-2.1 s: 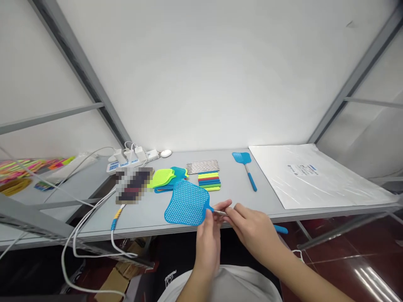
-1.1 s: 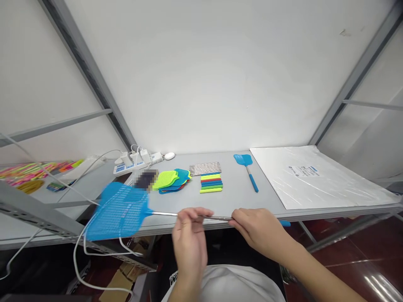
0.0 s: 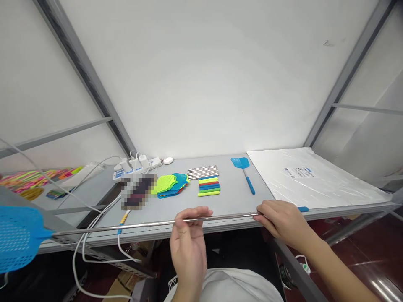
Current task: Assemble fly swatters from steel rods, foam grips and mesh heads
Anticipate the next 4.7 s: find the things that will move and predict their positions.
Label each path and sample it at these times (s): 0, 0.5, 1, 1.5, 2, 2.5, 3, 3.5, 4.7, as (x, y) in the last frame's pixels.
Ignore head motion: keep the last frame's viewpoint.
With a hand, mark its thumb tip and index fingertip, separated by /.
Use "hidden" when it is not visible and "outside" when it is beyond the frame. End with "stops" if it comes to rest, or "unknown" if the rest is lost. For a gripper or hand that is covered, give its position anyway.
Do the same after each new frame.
blue telescopic fly swatter: (154, 223) (123, 239) (125, 243) (133, 246) (129, 231) (166, 226) (182, 223) (178, 222) (232, 169)
left hand: (185, 219)/(198, 213) (151, 228)/(170, 238) (153, 233)/(176, 240) (144, 236)/(167, 239) (187, 217)/(200, 207) (67, 257)/(96, 231) (154, 226)/(175, 217) (163, 218)/(179, 208) (209, 190)/(212, 184)
right hand: (255, 216)/(260, 219) (246, 215)/(255, 218) (233, 221)/(241, 220) (253, 200)/(258, 202) (230, 216)/(237, 219) (252, 200)/(263, 200) (221, 223)/(228, 223) (208, 231)/(208, 232) (239, 177)/(240, 178)

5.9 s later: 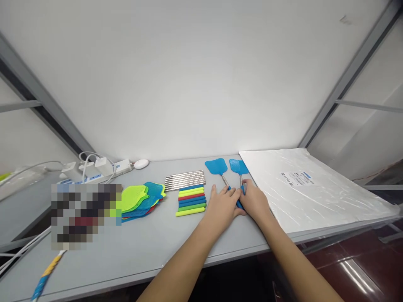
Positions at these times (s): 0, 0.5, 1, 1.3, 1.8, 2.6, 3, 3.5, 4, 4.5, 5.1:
blue telescopic fly swatter: (241, 180) (241, 180) (233, 185) stops
telescopic steel rod: hidden hidden (183, 177) (183, 176) (185, 157) (167, 196) (163, 205) (151, 232) (154, 229) (159, 224) (175, 214)
neon yellow foam grip: (190, 212) (190, 212) (190, 212) (192, 216) (195, 221) (169, 238) (174, 236) (182, 237) (179, 231) stops
left hand: (246, 212)/(242, 190) (246, 212)/(241, 188) (187, 226)/(190, 221) (181, 224)/(181, 221) (185, 231)/(184, 228) (172, 240)/(159, 220) (176, 240)/(166, 219) (184, 238)/(186, 242) (182, 231)/(182, 236) (181, 229)/(181, 236) (163, 227)/(179, 235)
right hand: (242, 189)/(243, 183) (243, 187)/(246, 180) (201, 177)/(202, 178) (183, 174)/(185, 174) (186, 159)/(188, 157) (174, 192)/(176, 194) (166, 205)/(164, 209) (159, 214)/(154, 214) (164, 211)/(160, 228) (164, 213)/(165, 229) (196, 190)/(188, 205)

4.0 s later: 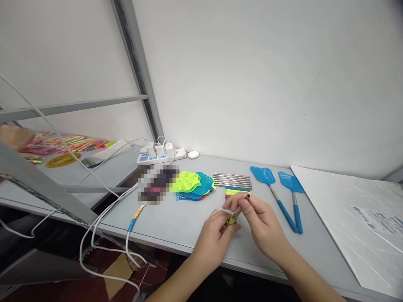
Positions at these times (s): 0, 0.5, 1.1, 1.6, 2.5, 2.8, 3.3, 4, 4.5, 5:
telescopic steel rod: (238, 211) (237, 209) (257, 205) (266, 210) (194, 190) (176, 191) (186, 192) (250, 148) (267, 184) (268, 185)
neon yellow foam grip: (230, 222) (230, 220) (234, 220) (240, 223) (193, 225) (183, 222) (188, 227) (249, 176) (250, 190) (253, 208)
neon yellow mesh swatter head: (186, 182) (186, 182) (186, 182) (186, 182) (186, 182) (182, 183) (193, 178) (287, 156) (306, 173) (292, 180)
left hand: (237, 223)/(236, 229) (236, 221)/(235, 228) (228, 213)/(237, 226) (227, 232)/(228, 249) (197, 197)/(204, 207) (179, 194)/(187, 206) (190, 198)/(195, 209) (253, 154)/(258, 161) (265, 192)/(270, 203) (266, 192)/(274, 206)
right hand: (240, 199)/(233, 213) (236, 201)/(234, 216) (271, 190)/(261, 201) (286, 185)/(287, 197) (199, 175)/(192, 181) (179, 185)/(186, 172) (191, 175)/(195, 172) (281, 161)/(283, 169) (296, 174)/(298, 184) (288, 180)/(290, 196)

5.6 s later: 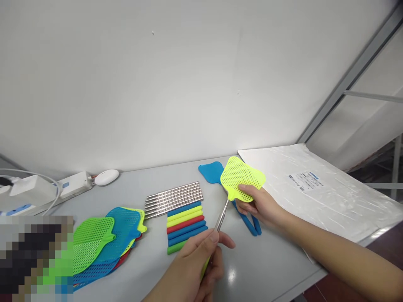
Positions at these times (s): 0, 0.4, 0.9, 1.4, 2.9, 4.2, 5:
telescopic steel rod: (221, 219) (223, 224) (220, 230) (224, 236) (233, 201) (257, 187) (268, 190)
neon yellow mesh swatter head: (242, 180) (243, 181) (244, 189) (249, 191) (290, 170) hidden hidden
left hand: (220, 226)/(233, 248) (219, 230)/(235, 254) (222, 237)/(226, 259) (228, 246)/(230, 265) (204, 218)/(192, 226) (193, 211)/(173, 217) (207, 218)/(187, 223)
right hand: (238, 185)/(243, 200) (238, 191)/(244, 207) (237, 202)/(242, 219) (235, 219)/(237, 225) (240, 188)/(247, 207) unknown

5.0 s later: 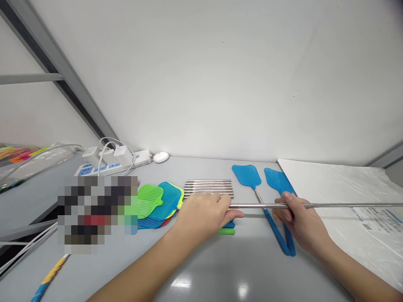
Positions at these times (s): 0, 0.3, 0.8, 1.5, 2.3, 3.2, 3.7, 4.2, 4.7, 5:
telescopic steel rod: (315, 206) (305, 205) (294, 189) (303, 184) (302, 191) (243, 177) (261, 194) (273, 203) (234, 179) (245, 182)
neon yellow foam grip: hidden hidden (182, 205) (187, 196) (192, 187) (154, 173) (195, 192) (219, 205) (189, 183) (194, 188)
neon yellow mesh swatter head: hidden hidden hidden hidden hidden (364, 183) (352, 200) (364, 203) (303, 173) (323, 175)
left hand: (239, 212)/(218, 210) (225, 199)/(206, 201) (197, 181)/(182, 189) (173, 168)/(168, 180) (191, 174)/(184, 193) (151, 161)/(142, 178) (201, 180)/(188, 202) (233, 208)/(220, 210) (199, 185)/(190, 188) (205, 188)/(197, 191)
right hand: (283, 194)/(293, 221) (282, 193)/(295, 218) (309, 178)/(323, 201) (315, 172)/(326, 198) (304, 179)/(315, 203) (348, 171)/(320, 165) (316, 185)/(292, 175) (323, 187)/(293, 177) (319, 171)/(304, 169) (323, 173)/(313, 177)

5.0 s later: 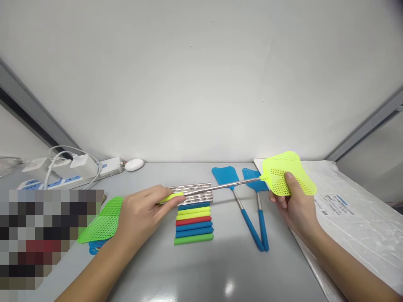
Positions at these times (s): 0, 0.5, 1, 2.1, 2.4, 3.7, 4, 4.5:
telescopic steel rod: (220, 186) (218, 187) (210, 194) (261, 200) (257, 196) (251, 200) (248, 199) (248, 197)
neon yellow foam grip: (167, 199) (164, 199) (151, 205) (269, 242) (265, 231) (262, 231) (257, 227) (259, 226)
neon yellow mesh swatter head: (287, 174) (285, 176) (279, 178) (257, 167) (250, 168) (242, 177) stops
left hand: (179, 198)/(172, 201) (182, 196)/(170, 206) (163, 209)/(158, 214) (270, 216)/(255, 229) (260, 209)/(256, 225) (277, 263)/(264, 225) (274, 260)/(262, 225) (282, 260)/(261, 223)
right hand: (287, 173)/(280, 176) (286, 174)/(277, 179) (270, 182)/(268, 188) (268, 172)/(264, 170) (257, 179)/(262, 164) (247, 187)/(246, 180) (245, 185)/(244, 179) (254, 182)/(251, 183)

